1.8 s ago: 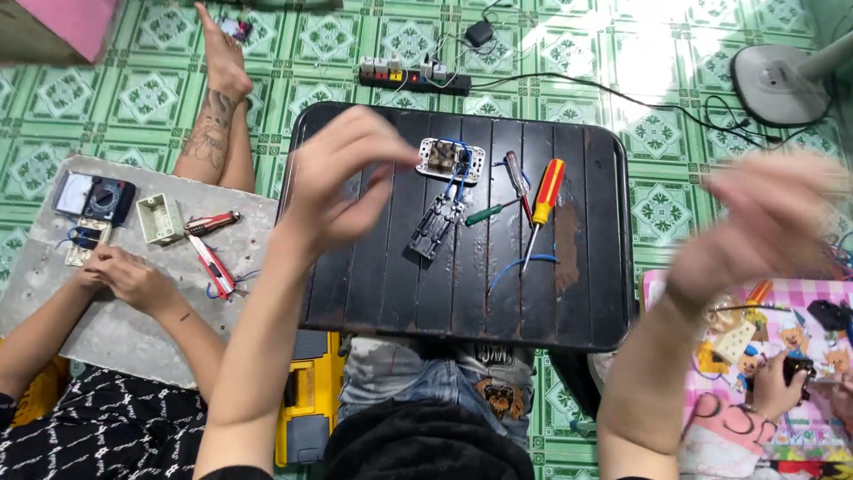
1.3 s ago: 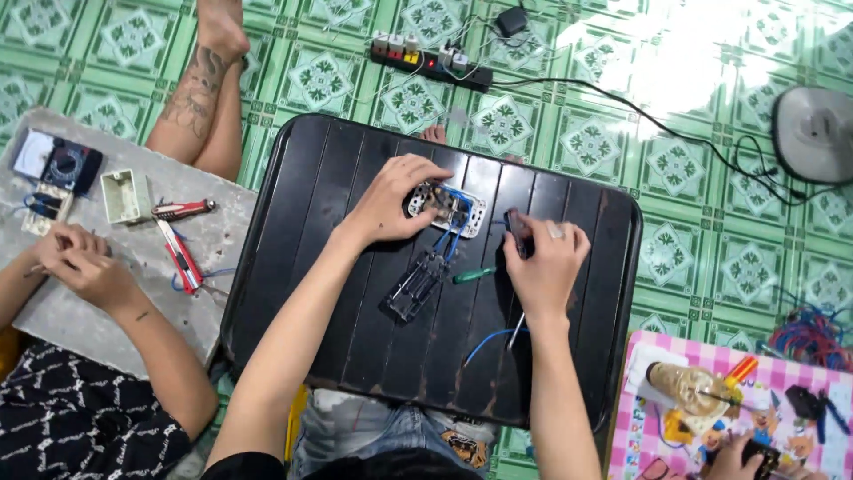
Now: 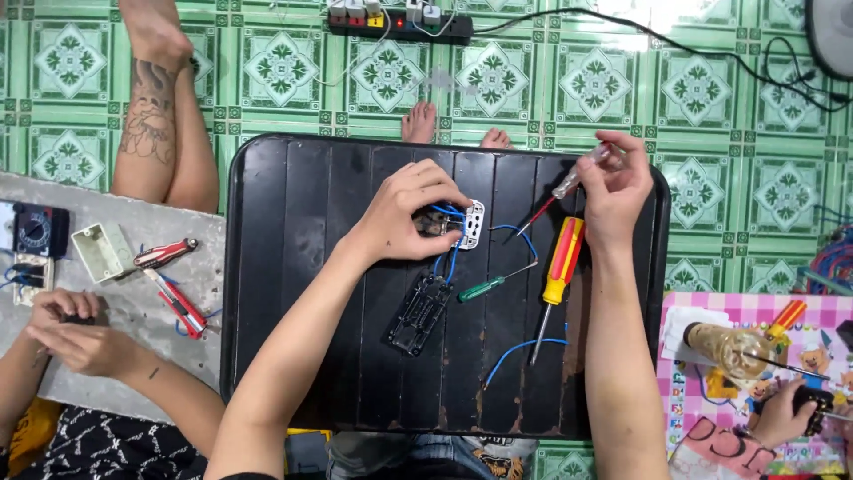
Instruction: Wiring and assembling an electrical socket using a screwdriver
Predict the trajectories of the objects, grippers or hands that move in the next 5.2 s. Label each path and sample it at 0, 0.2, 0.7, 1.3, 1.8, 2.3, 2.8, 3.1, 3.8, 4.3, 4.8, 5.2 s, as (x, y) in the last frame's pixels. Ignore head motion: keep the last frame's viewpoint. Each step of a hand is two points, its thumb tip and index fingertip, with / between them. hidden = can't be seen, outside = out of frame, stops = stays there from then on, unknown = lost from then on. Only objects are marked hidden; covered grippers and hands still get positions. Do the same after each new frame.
white socket and switch plate: (453, 223) (459, 221) (456, 202) (448, 196) stops
clear-handled tester screwdriver with red shaft: (560, 192) (553, 192) (554, 198) (548, 202) (535, 212) stops
left hand: (465, 229)/(467, 208) (460, 215)/(469, 208) (458, 199)/(462, 189) (445, 190)/(453, 176) (445, 187)/(449, 176) (441, 194)/(449, 181) (443, 188)/(451, 180) stops
right hand: (583, 155)/(605, 134) (569, 158)/(590, 136) (577, 161)/(592, 140) (568, 165)/(576, 145) (554, 176)/(557, 163) (557, 174)/(556, 161) (563, 169)/(562, 158) (559, 170)/(557, 159) stops

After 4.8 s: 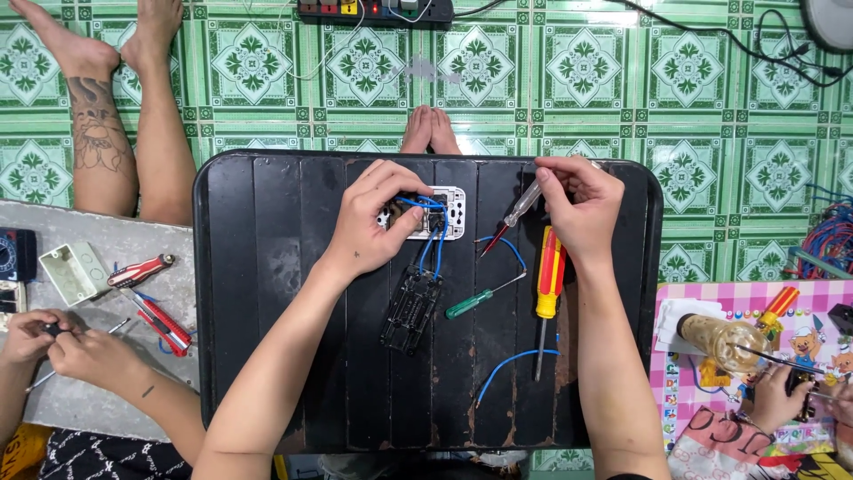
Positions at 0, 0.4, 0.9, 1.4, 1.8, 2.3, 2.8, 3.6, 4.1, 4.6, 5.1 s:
white socket and switch plate: (426, 213) (425, 213) (422, 216) (423, 216) (423, 214) (421, 214) (423, 222) (423, 222) (471, 320) (458, 267) (451, 296)
white triple socket with black back: (411, 311) (411, 311) (411, 311) (411, 311) (411, 311) (411, 311) (411, 311) (410, 338) (359, 304) (355, 268) (371, 242)
clear-handled tester screwdriver with red shaft: (516, 213) (513, 216) (509, 219) (526, 214) (526, 204) (527, 205) (534, 229) (546, 236) (545, 235) (545, 234) (539, 227)
left hand: (423, 205)/(431, 195) (421, 205)/(430, 195) (417, 206)/(427, 196) (417, 212)/(428, 199) (421, 198)/(428, 196) (397, 213)/(425, 184) (422, 224)/(378, 205) (443, 331)/(415, 263) (372, 294)/(456, 302) (354, 244)/(408, 235) (403, 265)/(404, 210)
right hand: (542, 170)/(540, 157) (542, 170)/(539, 157) (543, 170)/(540, 157) (585, 153)/(574, 138) (599, 151)/(591, 140) (598, 152)/(588, 143) (577, 162)/(582, 150) (583, 168)/(583, 157) (584, 170)/(581, 158) (586, 169)/(583, 159) (574, 151)/(583, 136)

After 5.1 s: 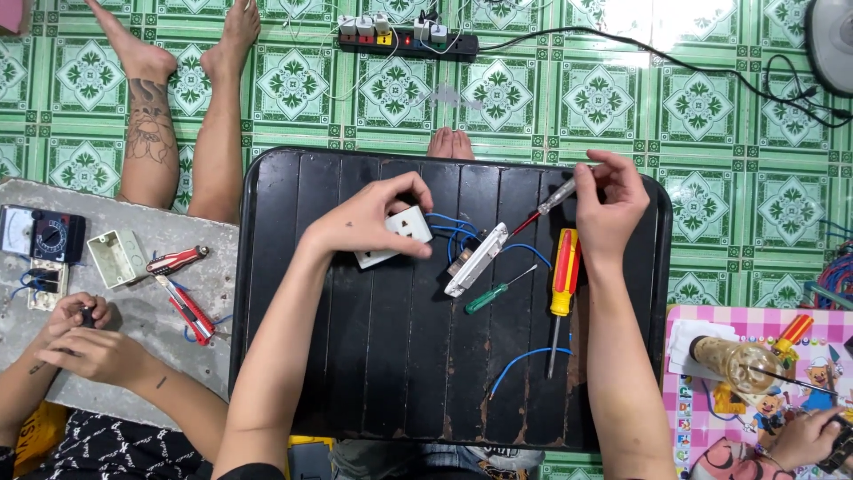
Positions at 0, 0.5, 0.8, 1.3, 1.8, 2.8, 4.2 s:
white triple socket with black back: (395, 236) (402, 232) (418, 227) (428, 225) stops
clear-handled tester screwdriver with red shaft: (548, 205) (500, 216) (500, 216) (500, 216) (500, 216) hidden hidden
large yellow and red screwdriver: (562, 283) (558, 281) (567, 292) (534, 185) (470, 185) (447, 205) (457, 199)
left hand: (423, 257)/(427, 209) (432, 244)/(426, 207) (447, 240)/(445, 207) (447, 247)/(448, 207) (455, 237)/(445, 212) (446, 241)/(442, 216) (453, 235)/(433, 207)
right hand: (581, 165)/(588, 151) (550, 254)/(582, 230) (568, 266)/(569, 242) (569, 178)/(608, 147) (480, 196)/(508, 160) (439, 222)/(471, 193) (441, 218)/(431, 188)

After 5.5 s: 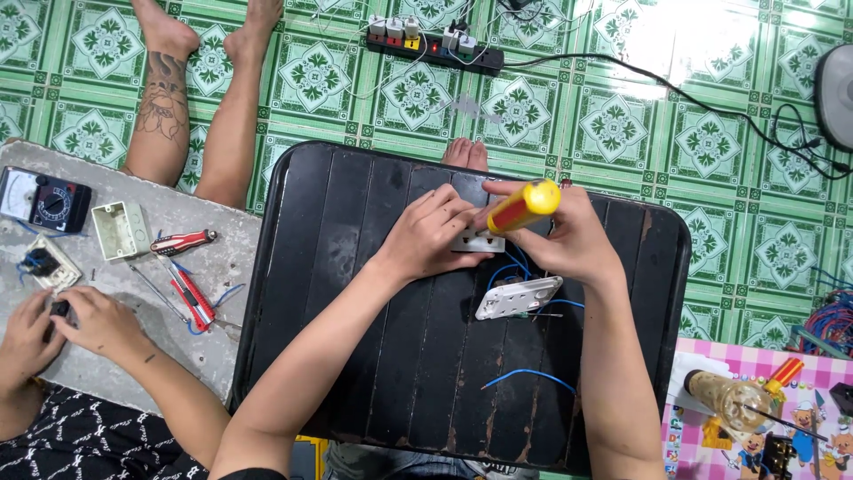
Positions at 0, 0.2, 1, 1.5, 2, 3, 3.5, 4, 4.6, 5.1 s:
large yellow and red screwdriver: (517, 211) (518, 204) (513, 223) (531, 213) (523, 215) (537, 244) (649, 335) (600, 266) (682, 220) (680, 219)
pair of blue wires: hidden hidden hidden (642, 338) (642, 338) (642, 338) (624, 353) (591, 298) (581, 293) (581, 293)
left hand: (493, 246)/(480, 214) (491, 244)/(480, 216) (490, 252)/(479, 217) (493, 251)/(479, 219) (489, 254)/(483, 218) (485, 252)/(474, 224) (481, 257)/(484, 225) (481, 253)/(484, 221) (481, 255)/(489, 216) outside
right hand: (493, 229)/(489, 201) (489, 237)/(487, 209) (482, 236)/(483, 221) (490, 237)/(485, 207) (492, 240)/(477, 203) (565, 284)/(566, 251) (625, 346)/(646, 357) (593, 288)/(604, 287) (661, 243)/(648, 222) (656, 247)/(647, 220)

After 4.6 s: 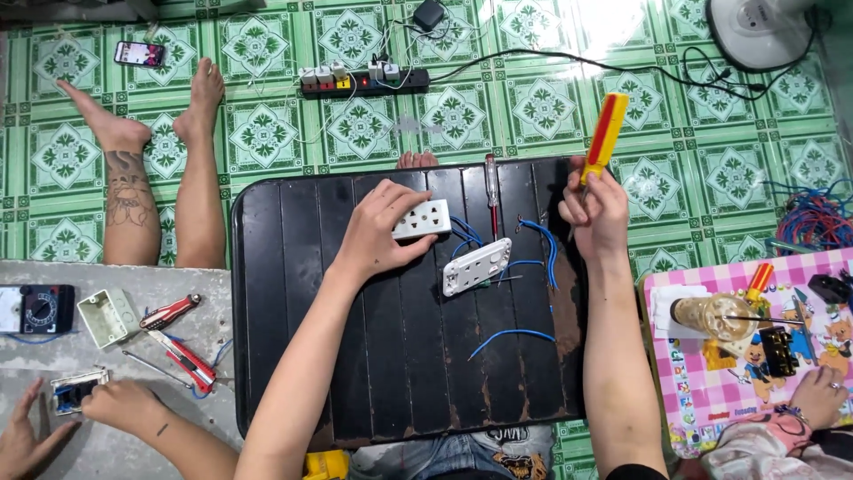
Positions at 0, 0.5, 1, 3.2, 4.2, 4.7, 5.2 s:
left hand: (436, 232)/(431, 195) (490, 395)/(536, 391) outside outside (399, 229)/(399, 192) (413, 237)/(413, 195) (428, 236)/(419, 198)

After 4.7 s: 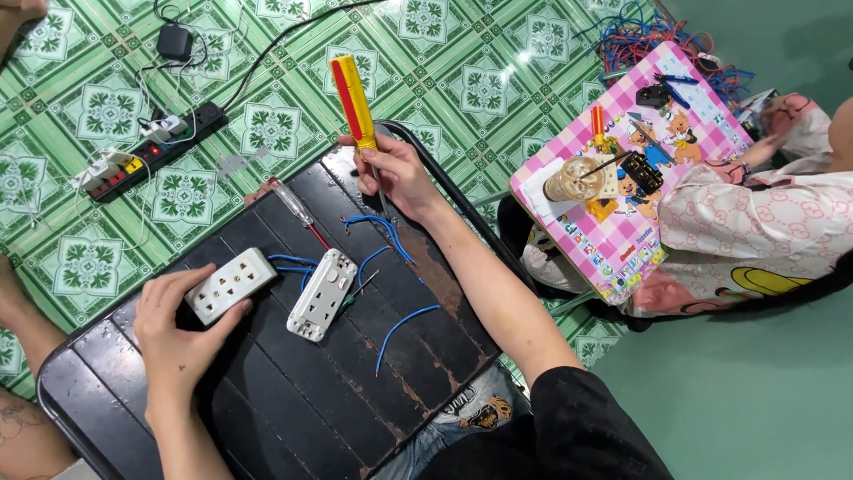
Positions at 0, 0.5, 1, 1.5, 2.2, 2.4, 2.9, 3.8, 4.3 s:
white triple socket with black back: (231, 285) (222, 291) (222, 295) (221, 297) (219, 299) (221, 298) (214, 295) (216, 294) (223, 294)
large yellow and red screwdriver: (357, 113) (356, 115) (372, 107) (181, 207) (167, 263) (163, 264) (169, 249) (179, 278) (191, 252)
right hand: (366, 154)/(342, 139) (362, 154)/(343, 140) (372, 158)/(357, 138) (191, 264)/(165, 231) (176, 299)/(144, 269) (172, 296)/(146, 263) (172, 290)/(151, 253) (185, 315)/(154, 303) (201, 300)/(175, 288)

